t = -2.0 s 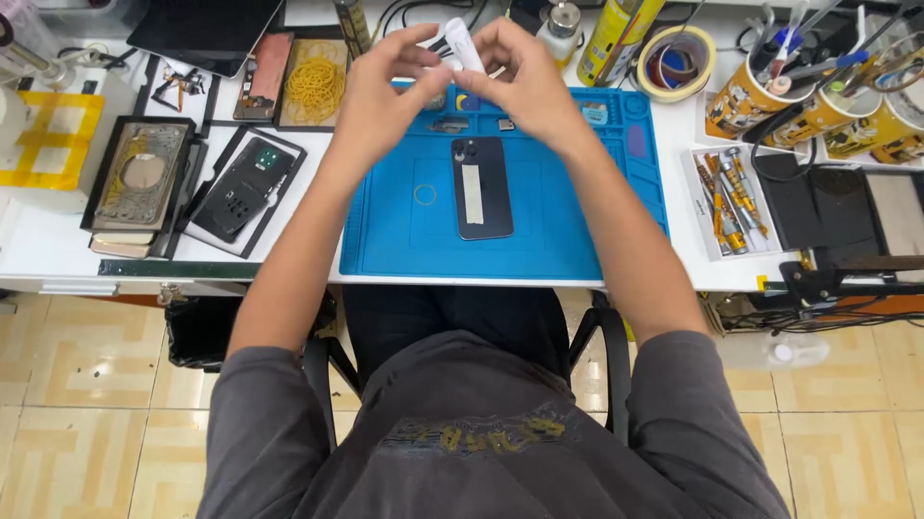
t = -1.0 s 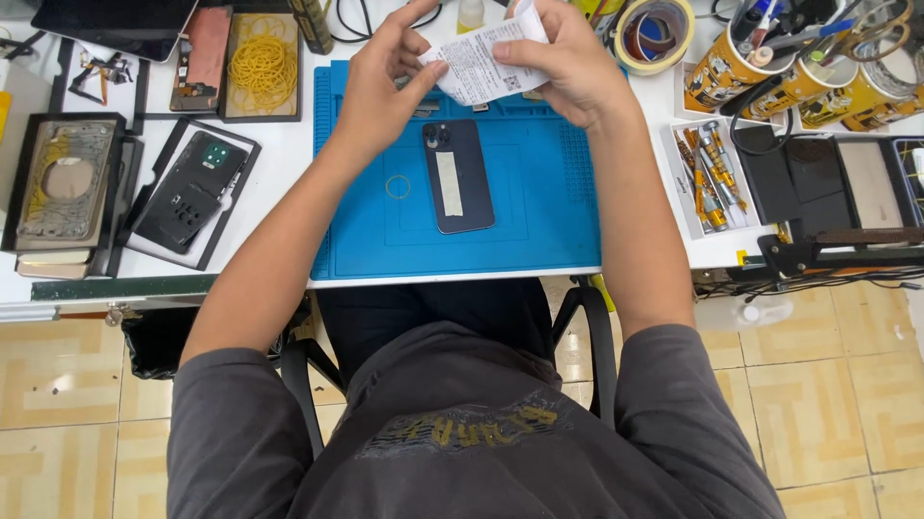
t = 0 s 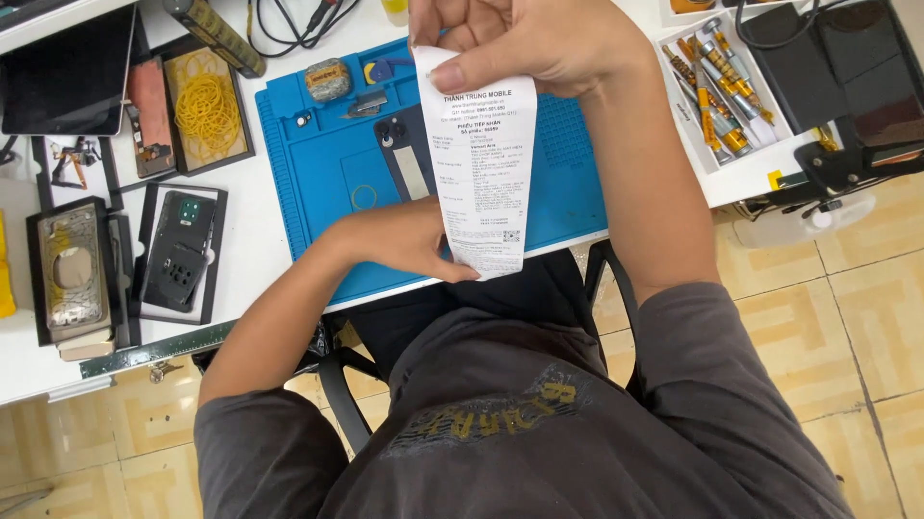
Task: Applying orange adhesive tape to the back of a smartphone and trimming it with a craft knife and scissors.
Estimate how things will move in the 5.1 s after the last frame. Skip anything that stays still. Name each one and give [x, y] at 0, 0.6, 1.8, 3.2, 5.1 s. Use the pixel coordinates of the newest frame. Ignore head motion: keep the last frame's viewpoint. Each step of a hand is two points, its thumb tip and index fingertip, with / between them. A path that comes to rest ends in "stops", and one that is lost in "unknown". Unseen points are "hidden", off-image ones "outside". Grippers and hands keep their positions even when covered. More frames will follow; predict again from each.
white paper receipt: [481, 166] [477, 173] [473, 172] [317, 71] [269, 137]
left hand: [478, 279]/[515, 234] [480, 284]/[502, 262] [479, 282]/[503, 266] [321, 90]/[316, 58] [206, 72]/[189, 51]
right hand: [442, 85]/[421, 48] [433, 96]/[416, 61] [426, 88]/[413, 52] outside [335, 229]/[317, 241]

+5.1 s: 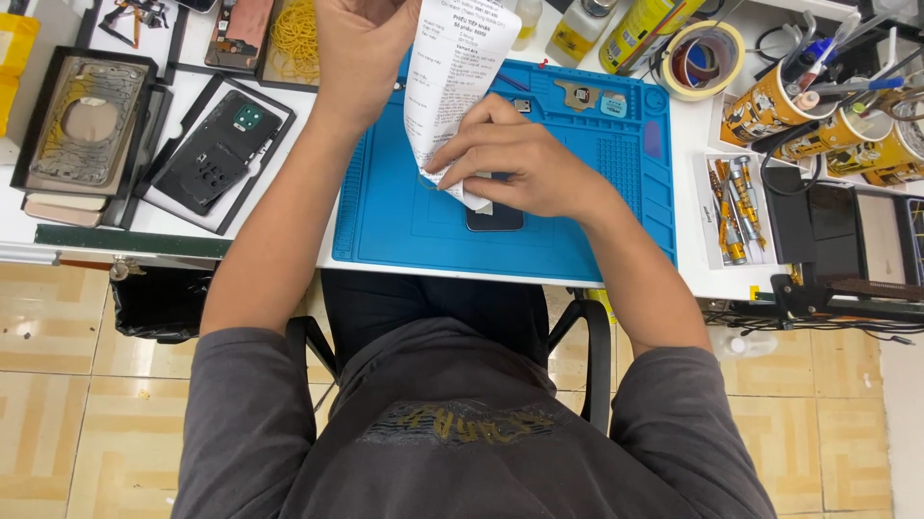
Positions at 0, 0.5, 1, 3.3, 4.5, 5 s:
white paper receipt: [450, 79] [461, 71] [479, 74] [521, 87] stops
left hand: [433, 2]/outside [439, 0]/outside [475, 24]/outside [508, 70]/[522, 34] [527, 67]/[531, 48] [529, 70]/[530, 52]
right hand: [453, 183]/[439, 186] [457, 181]/[444, 181] [489, 145]/[477, 147] [904, 462]/[872, 425] [536, 67]/[536, 51] [539, 64]/[537, 54]

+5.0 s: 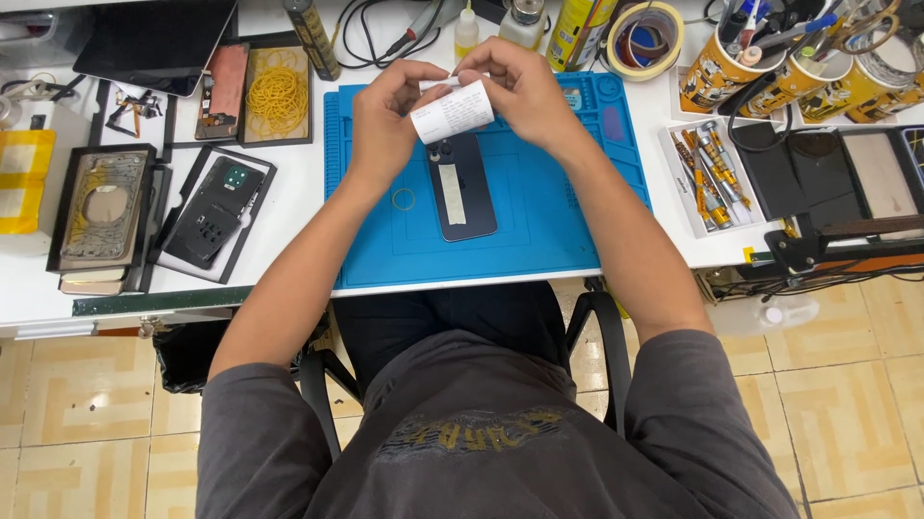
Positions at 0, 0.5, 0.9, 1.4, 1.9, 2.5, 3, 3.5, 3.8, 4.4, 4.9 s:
white paper receipt: [452, 110] [458, 115] [454, 113] [455, 112] [460, 112] [455, 103] [451, 109] [452, 111] [456, 103] [441, 92] [440, 120]
left hand: [449, 92]/[446, 76] [448, 92]/[443, 71] [442, 88]/[444, 72] [439, 88]/[445, 73] [449, 96]/[450, 70] [439, 86]/[448, 71] [444, 95]/[446, 72] [452, 101]/[454, 83] [445, 94]/[448, 73] [448, 98]/[446, 73] [417, 153]/[404, 125]
right hand: [461, 84]/[458, 76] [460, 82]/[461, 78] [462, 84]/[462, 75] [465, 75]/[459, 72] [463, 81]/[459, 84] [461, 84]/[458, 73] [459, 86]/[449, 54] [462, 85]/[452, 48] [458, 92]/[451, 54] [460, 88]/[444, 64] [455, 125]/[442, 112]

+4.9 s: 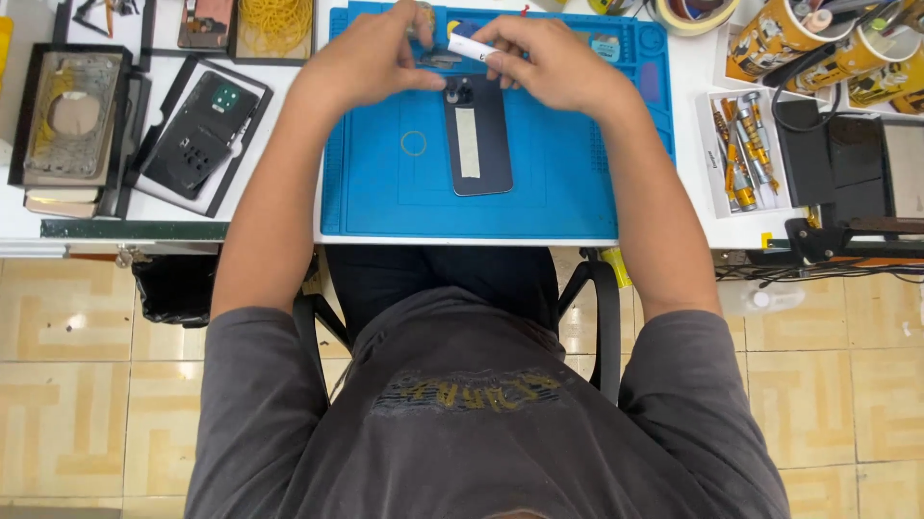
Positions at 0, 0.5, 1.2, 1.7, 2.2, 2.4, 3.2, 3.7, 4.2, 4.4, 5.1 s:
white paper receipt: [472, 49] [481, 39] [477, 32] outside [476, 65] [479, 52] [474, 42] outside [251, 56] [235, 98] [219, 90]
yellow rubber band: [413, 143] [414, 140] [471, 14] [514, 28] [473, 55] [465, 48] [462, 38] outside [360, 35] [322, 49] [214, 88]
left hand: [439, 87]/[428, 51] [422, 137]/[417, 130] [471, 5]/[473, 4] [523, 77]/[512, 74] [485, 17]/[478, 30] [473, 6]/[466, 20] [455, 9]/[456, 10] [463, 14]/outside [259, 59]/[262, 46] [223, 94]/[232, 81] [527, 447]/outside
right hand: [489, 57]/[474, 39] [480, 45]/[486, 55] [482, 32]/[475, 27] outside/[503, 12] [480, 44]/[491, 61] [471, 50]/[493, 41] [465, 38]/[481, 41] outside [478, 9]/outside [475, 21]/outside [476, 118]/[480, 96]

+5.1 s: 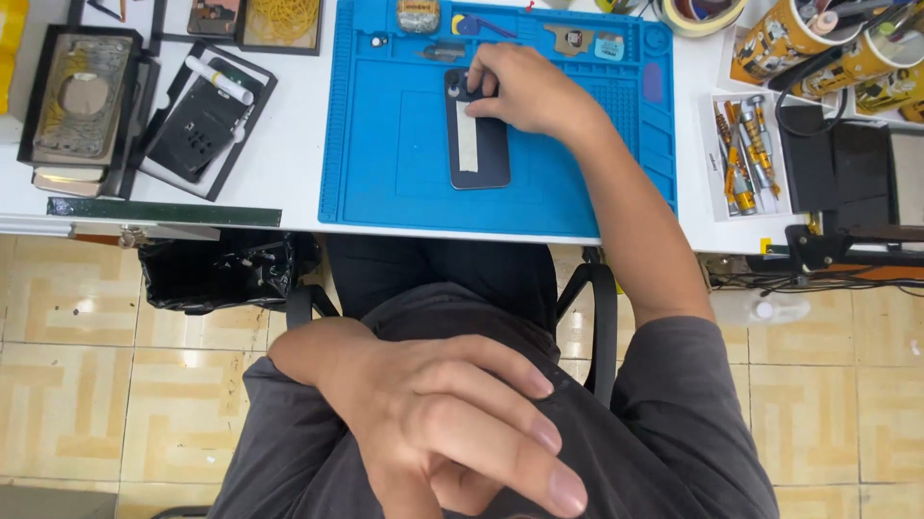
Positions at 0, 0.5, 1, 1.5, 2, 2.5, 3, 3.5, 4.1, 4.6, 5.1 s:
strip of masking tape: [466, 137] [466, 137] [466, 137] [466, 137] [458, 124] [486, 35] [488, 26] [480, 15] [473, 27] [468, 22] [469, 38]
left hand: [486, 425]/[524, 500] [543, 152]/[587, 140] [466, 16]/[484, 7] [475, 45]/[492, 37] [478, 42]/[493, 17] [485, 69]/outside [478, 29]/[476, 28] [474, 14]/outside [481, 31]/[470, 24] [485, 42]/[474, 12] [482, 52]/[467, 33]
right hand: [469, 112]/[474, 89] [468, 102]/[477, 107] [468, 97]/[480, 101] [466, 96]/[476, 107] [463, 80]/[472, 91] outside/[497, 8] [491, 7]/[490, 21] [488, 4]/outside [483, 12]/[480, 33] [481, 14]/[481, 19] [473, 26]/[476, 39]

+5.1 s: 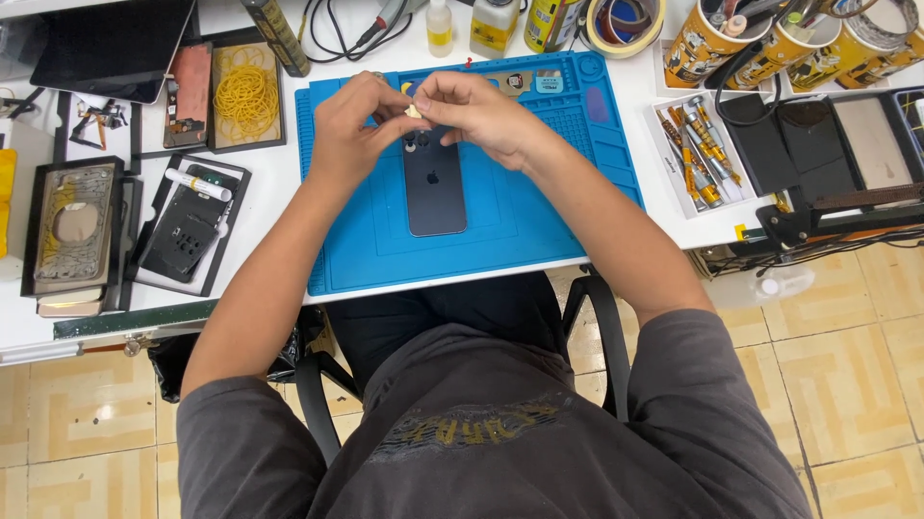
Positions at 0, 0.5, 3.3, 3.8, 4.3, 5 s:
cream masking tape roll: [625, 20] [625, 20] hidden [473, 14] [530, 30] [609, 52]
orange adhesive tape roll: [622, 23] [622, 23] hidden [386, 92] [408, 124] [409, 88]
left hand: [427, 120]/[410, 108] [422, 105]/[396, 110] [430, 215]/[388, 132] [424, 101]/[388, 67] [400, 103]/[404, 97] [372, 99]/[389, 90]

